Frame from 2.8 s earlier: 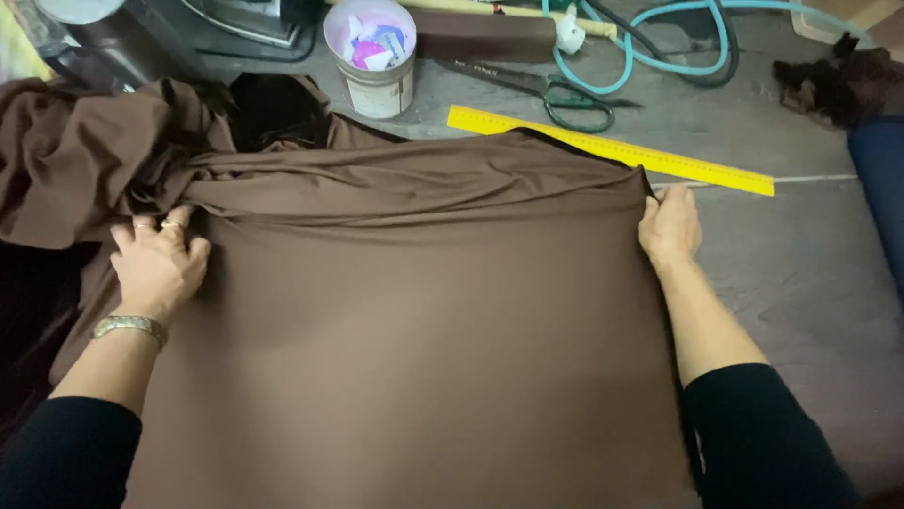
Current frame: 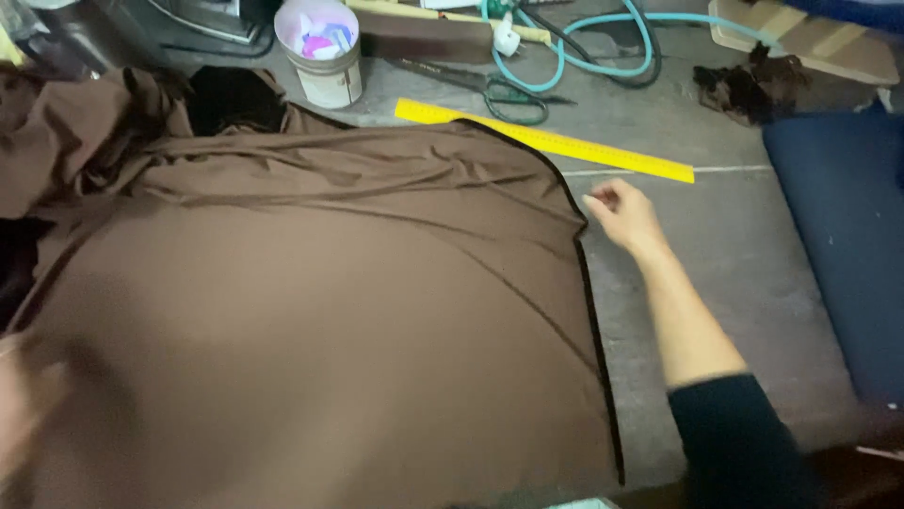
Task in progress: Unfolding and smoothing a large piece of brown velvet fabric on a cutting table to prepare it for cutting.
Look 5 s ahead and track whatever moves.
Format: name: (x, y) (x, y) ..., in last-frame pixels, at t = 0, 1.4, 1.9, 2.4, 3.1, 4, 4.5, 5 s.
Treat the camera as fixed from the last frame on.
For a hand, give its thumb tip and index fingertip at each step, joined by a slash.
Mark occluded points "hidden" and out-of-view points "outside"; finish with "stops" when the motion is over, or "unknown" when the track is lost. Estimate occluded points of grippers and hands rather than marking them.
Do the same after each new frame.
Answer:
brown velvet fabric: (311, 304) (354, 279) (340, 284) (308, 279) (282, 289) (322, 271) (305, 270) (300, 273)
left hand: (91, 339)/(80, 313) (264, 97)/(263, 86) (195, 222)/(183, 207) (161, 292)/(142, 253) (151, 354)/(133, 317) (167, 262)/(145, 227) (92, 434)/(57, 396) outside
right hand: (588, 201)/(593, 198) (576, 157)/(584, 156) (522, 199)/(518, 178) (533, 253)/(538, 221) (534, 320)/(548, 292) (546, 244)/(556, 216) (619, 387)/(630, 353) (585, 447)/(590, 401)

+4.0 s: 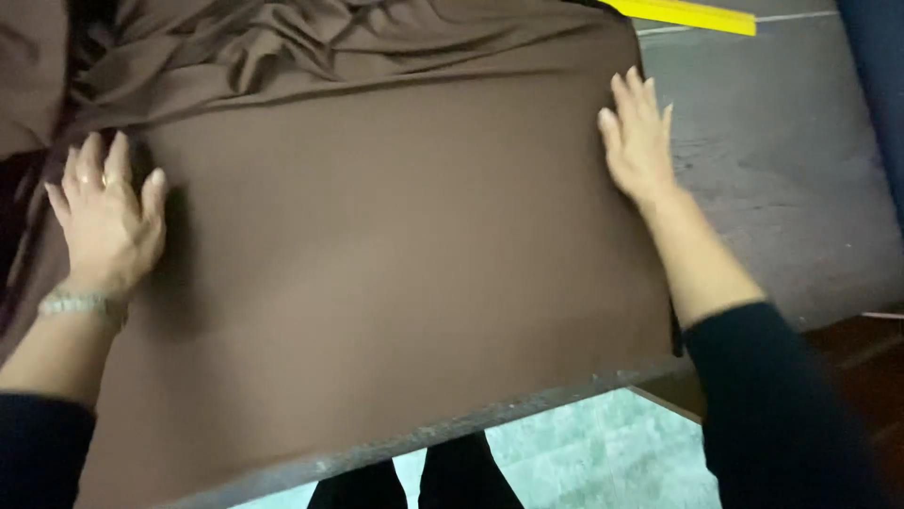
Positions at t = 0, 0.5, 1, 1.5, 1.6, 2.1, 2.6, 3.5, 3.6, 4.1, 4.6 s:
brown velvet fabric: (339, 184) (323, 183) (317, 186) (307, 195) (308, 197) (340, 189) (329, 199) (344, 200) stops
left hand: (163, 184)/(125, 144) (136, 379)/(84, 344) (27, 482)/outside (408, 438)/(407, 424) (476, 434)/(474, 422) (533, 415)/(527, 400) (538, 424)/(536, 407) (539, 426)/(539, 395) (539, 427)/(540, 395) (524, 433)/(525, 403) (520, 436)/(520, 414)
right hand: (604, 119)/(613, 84) (695, 270)/(705, 232) (658, 334)/(659, 288) (658, 360)/(657, 356) (666, 367)/(667, 364) (682, 374)/(686, 371) (678, 380)/(676, 370) (675, 386)/(669, 363) (674, 386)/(667, 363) (667, 390)/(660, 368) (667, 389)/(662, 373)

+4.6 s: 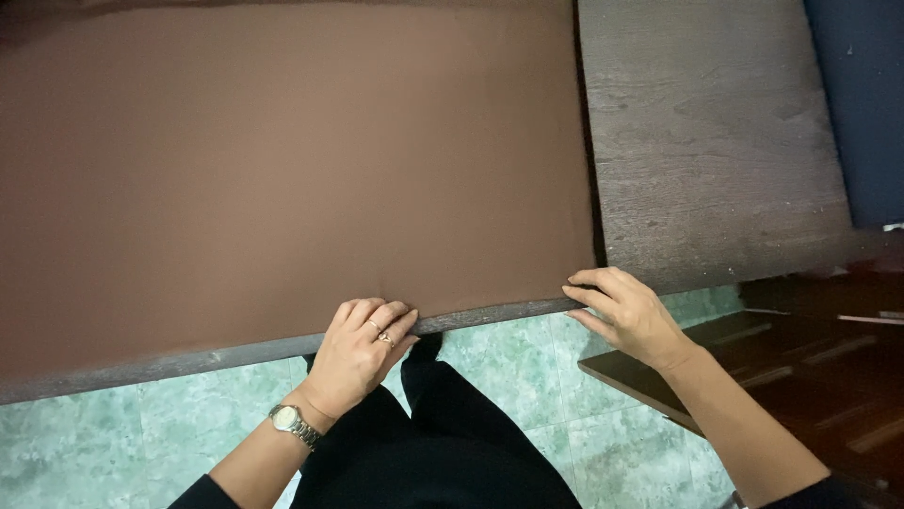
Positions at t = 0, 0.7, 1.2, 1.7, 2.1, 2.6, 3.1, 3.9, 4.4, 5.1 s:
brown velvet fabric: (268, 106) (239, 104) (226, 106) (223, 112) (228, 113) (224, 112) (207, 113) (194, 95) (223, 99) (254, 103)
left hand: (413, 336)/(416, 314) (391, 356)/(380, 270) (293, 373)/(281, 294) (295, 380)/(279, 305) outside outside outside (2, 72)/outside (26, 42)/(10, 17) (53, 50)/(17, 2)
right hand: (572, 309)/(567, 292) (551, 321)/(543, 270) (548, 320)/(540, 268) (555, 320)/(545, 275) (562, 321)/(555, 271) (562, 318)/(558, 271) (563, 319)/(557, 272) (550, 281)/(559, 242) (552, 5)/outside (587, 1)/outside

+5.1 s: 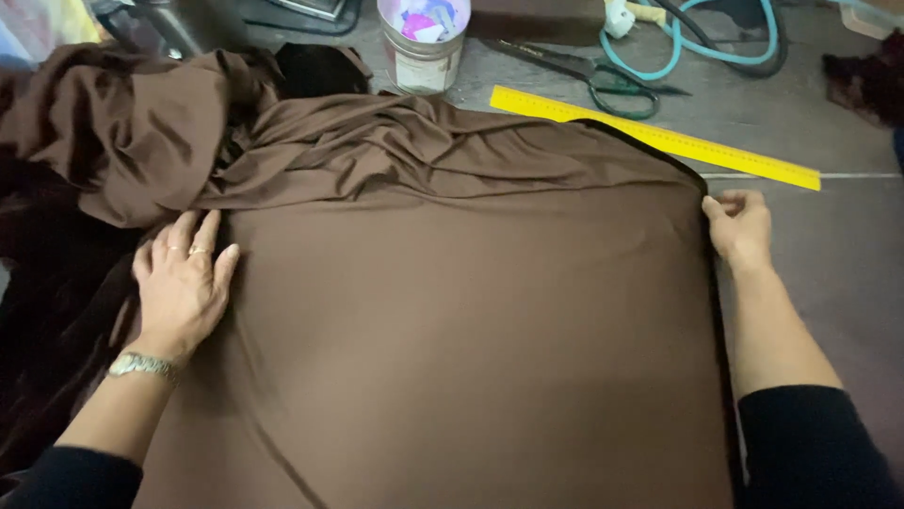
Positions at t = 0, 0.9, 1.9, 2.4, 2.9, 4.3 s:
brown velvet fabric: (395, 290) (373, 302) (398, 352) (425, 351) (444, 356) (438, 367)
left hand: (235, 254)/(212, 212) (267, 391)/(258, 334) outside outside outside outside
right hand: (708, 200)/(724, 198) (626, 349)/(631, 302) (714, 463)/(716, 415) outside outside outside

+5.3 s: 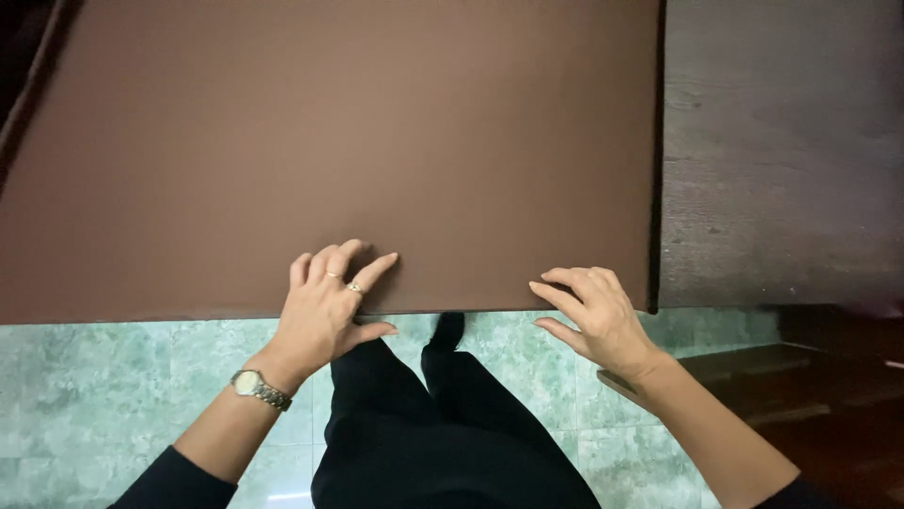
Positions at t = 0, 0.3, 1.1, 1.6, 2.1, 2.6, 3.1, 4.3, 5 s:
brown velvet fabric: (318, 85) (312, 88) (281, 72) (260, 105) (246, 110) (225, 105) (206, 102) (181, 100) (179, 115)
left hand: (388, 331)/(394, 256) (365, 327)/(367, 279) (345, 328)/(347, 276) (289, 327)/(288, 294) (271, 323)/(271, 300) (205, 323)/(199, 300) (95, 269)/(68, 240) (115, 325)/(114, 314) (89, 245)/(61, 196)
right hand: (538, 318)/(533, 289) (541, 313)/(536, 292) (490, 316)/(485, 282) (413, 323)/(408, 297) (406, 318)/(402, 299) (312, 321)/(305, 298) (285, 322)/(272, 292) (229, 324)/(220, 308) (219, 260)/(217, 209)

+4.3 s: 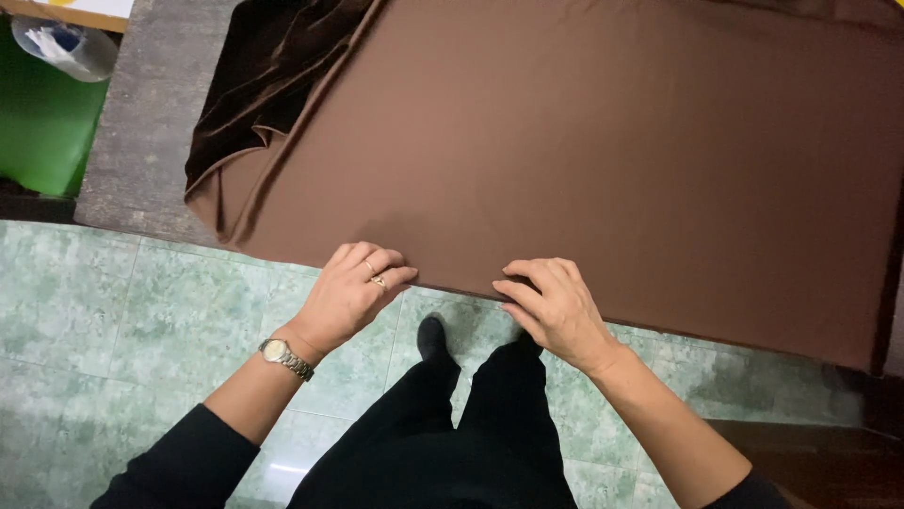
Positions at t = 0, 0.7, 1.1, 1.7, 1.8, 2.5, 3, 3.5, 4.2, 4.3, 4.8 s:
brown velvet fabric: (544, 92) (544, 105) (548, 102) (561, 89) (556, 85) (585, 84) (642, 88) (683, 98) (709, 91) (707, 94) (639, 64)
left hand: (406, 284)/(409, 274) (405, 206)/(394, 157) (370, 223)/(339, 170) (473, 302)/(482, 287) (469, 301)/(481, 289) (497, 302)/(506, 293) (672, 333)/(683, 323) (705, 339)/(718, 329) (783, 356)/(786, 343) (800, 360)/(804, 347) (687, 191)/(694, 144)
right hand: (504, 305)/(502, 288) (521, 244)/(530, 196) (518, 257)/(531, 208) (564, 309)/(562, 288) (582, 322)/(582, 304) (712, 338)/(708, 330) (819, 357)/(821, 346) (840, 362)/(842, 352) (880, 361)/(887, 354) (893, 341)/(901, 320) (890, 178)/outside

